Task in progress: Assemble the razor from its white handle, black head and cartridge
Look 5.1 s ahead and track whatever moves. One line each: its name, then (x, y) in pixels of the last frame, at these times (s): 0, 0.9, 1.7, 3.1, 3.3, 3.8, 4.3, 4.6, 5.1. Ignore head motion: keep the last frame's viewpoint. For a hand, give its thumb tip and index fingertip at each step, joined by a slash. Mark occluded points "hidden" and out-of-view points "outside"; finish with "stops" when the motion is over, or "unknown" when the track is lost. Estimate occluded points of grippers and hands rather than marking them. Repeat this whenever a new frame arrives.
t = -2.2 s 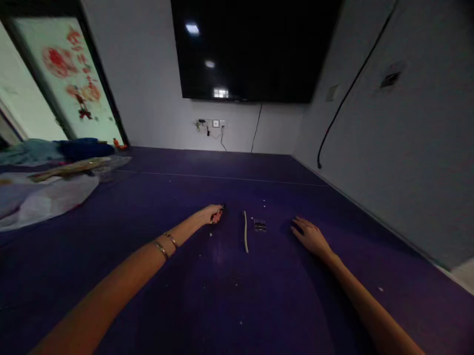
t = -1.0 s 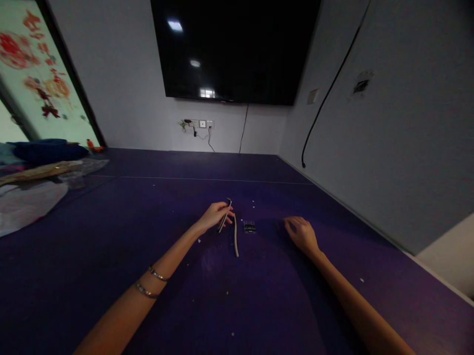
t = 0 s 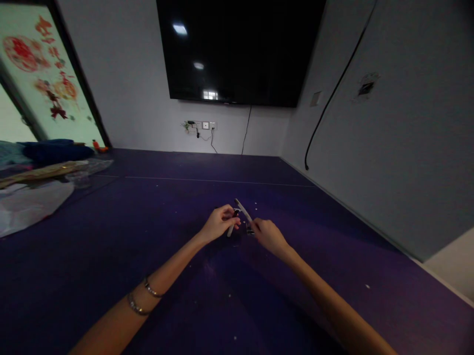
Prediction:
white toothbrush: (246, 213) (257, 217) (257, 215) (251, 219) (257, 212) (254, 218) (259, 215) stops
right hand: (252, 223)/(252, 230) (272, 219)/(266, 217) (272, 218)/(267, 215) (270, 220)/(265, 216) (273, 217)/(267, 214) (272, 220)/(266, 216) (274, 219)/(268, 214) stops

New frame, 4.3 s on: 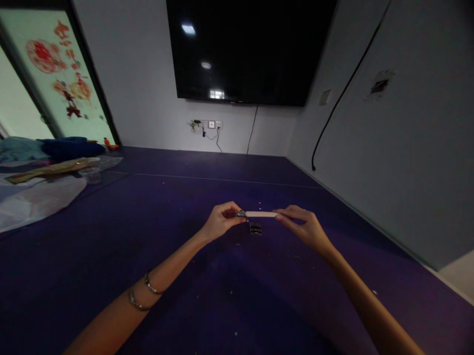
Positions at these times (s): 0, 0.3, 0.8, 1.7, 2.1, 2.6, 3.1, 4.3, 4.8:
white toothbrush: (263, 214) (263, 215) (265, 214) (259, 212) (270, 197) (252, 223) (255, 225) (254, 232) (253, 239)
left hand: (247, 221)/(243, 218) (248, 222)/(243, 218) (248, 222)/(243, 218) (247, 224)/(243, 221) (240, 213)/(235, 213) (235, 209)/(240, 219) (237, 211)/(239, 221) (239, 214)/(240, 225) (239, 214)/(240, 225)
right hand: (278, 218)/(272, 213) (278, 218)/(272, 213) (279, 217)/(273, 212) (276, 218)/(270, 214) (274, 211)/(267, 209) (254, 237)/(250, 236) (257, 243)/(254, 242) (258, 250)/(253, 247) (257, 255)/(252, 253)

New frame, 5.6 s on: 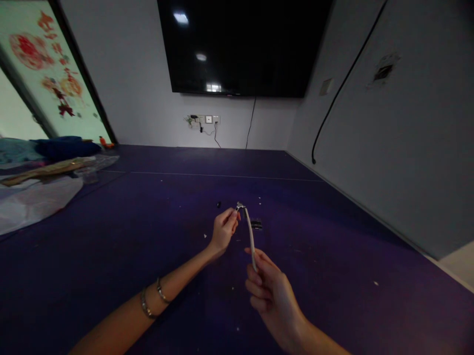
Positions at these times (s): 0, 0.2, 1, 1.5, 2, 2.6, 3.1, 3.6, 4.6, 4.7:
silver and black razor handle: (238, 209) (240, 211) (237, 211) (239, 212) (237, 212) (241, 211) (246, 215) (246, 219) (240, 213) (240, 212)
white toothbrush: (251, 237) (253, 230) (253, 229) (252, 232) (277, 208) (261, 208) (261, 212) (263, 216) (254, 213) (248, 219)
left hand: (238, 211)/(239, 222) (239, 212)/(240, 223) (238, 214)/(239, 224) (238, 214)/(240, 225) (245, 217)/(238, 214) (244, 214)/(246, 217) (247, 218)/(251, 225) (246, 217)/(251, 227) (243, 213)/(247, 214) (244, 214)/(247, 215)
right hand: (255, 253)/(250, 251) (256, 248)/(251, 245) (255, 248)/(250, 245) (253, 250)/(249, 248) (277, 219)/(271, 226) (270, 207)/(277, 225) (270, 210)/(277, 228) (271, 212)/(276, 229) (254, 222)/(251, 227) (249, 235)/(245, 241)

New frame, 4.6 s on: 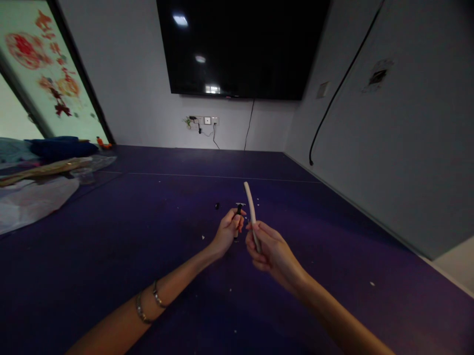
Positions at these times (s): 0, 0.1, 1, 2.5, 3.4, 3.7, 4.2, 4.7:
white toothbrush: (253, 214) (246, 220) (245, 236) (253, 227) (264, 212) (259, 217) (264, 215) (259, 203)
right hand: (252, 223)/(249, 229) (247, 236)/(244, 242) (247, 249)/(243, 255) (252, 246)/(247, 250) (277, 213)/(281, 229) (274, 218)/(278, 230) (277, 216)/(282, 230) (271, 208)/(271, 213)

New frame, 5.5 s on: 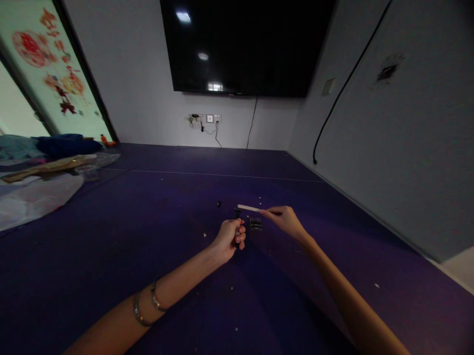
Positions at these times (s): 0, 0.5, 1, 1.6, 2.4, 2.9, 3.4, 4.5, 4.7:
white toothbrush: (253, 209) (253, 209) (256, 209) (272, 200) (249, 242) (246, 243) stops
left hand: (241, 220)/(244, 222) (244, 222)/(246, 223) (244, 220)/(246, 222) (241, 208)/(241, 210) (239, 208)/(240, 211) (240, 208)/(241, 211) (243, 212)/(242, 214) (246, 216)/(246, 218) (247, 215)/(247, 218)
right hand: (262, 211)/(262, 216) (262, 212)/(261, 215) (265, 212)/(267, 219) (272, 201)/(266, 207) (249, 237)/(251, 242) (243, 239)/(249, 244) (262, 221)/(259, 218) (262, 217)/(256, 214) (265, 215)/(257, 212)

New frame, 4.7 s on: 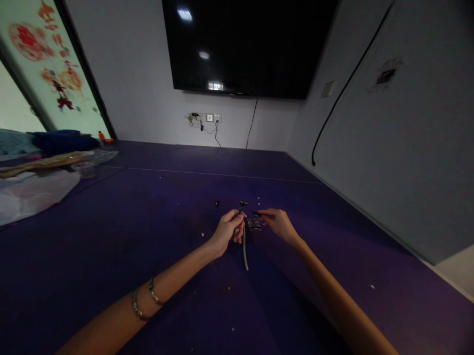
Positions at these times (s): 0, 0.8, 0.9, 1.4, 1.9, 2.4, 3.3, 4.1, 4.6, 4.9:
silver and black razor handle: (240, 217) (247, 221) (248, 222) (247, 221) (247, 221) (247, 221) (242, 217) (244, 213) (236, 227) (234, 230)
black razor cartridge: (256, 213) (251, 208) (251, 208) (251, 208) (251, 208) (251, 209) (244, 198) (241, 197) (231, 216) (230, 219)
left hand: (246, 216)/(245, 218) (250, 226)/(252, 225) (250, 227)/(253, 227) (249, 226)/(251, 226) (249, 226)/(251, 224) (250, 226)/(252, 227) (248, 216)/(251, 214) (240, 204)/(242, 210) (203, 185)/(208, 192) (202, 186)/(206, 192)
right hand: (263, 216)/(255, 213) (260, 211)/(252, 208) (261, 210)/(252, 207) (260, 211)/(250, 208) (259, 211)/(250, 210) (261, 211)/(251, 211) (264, 204)/(258, 202) (243, 223)/(247, 232) (235, 232)/(240, 242) (232, 235)/(236, 243)

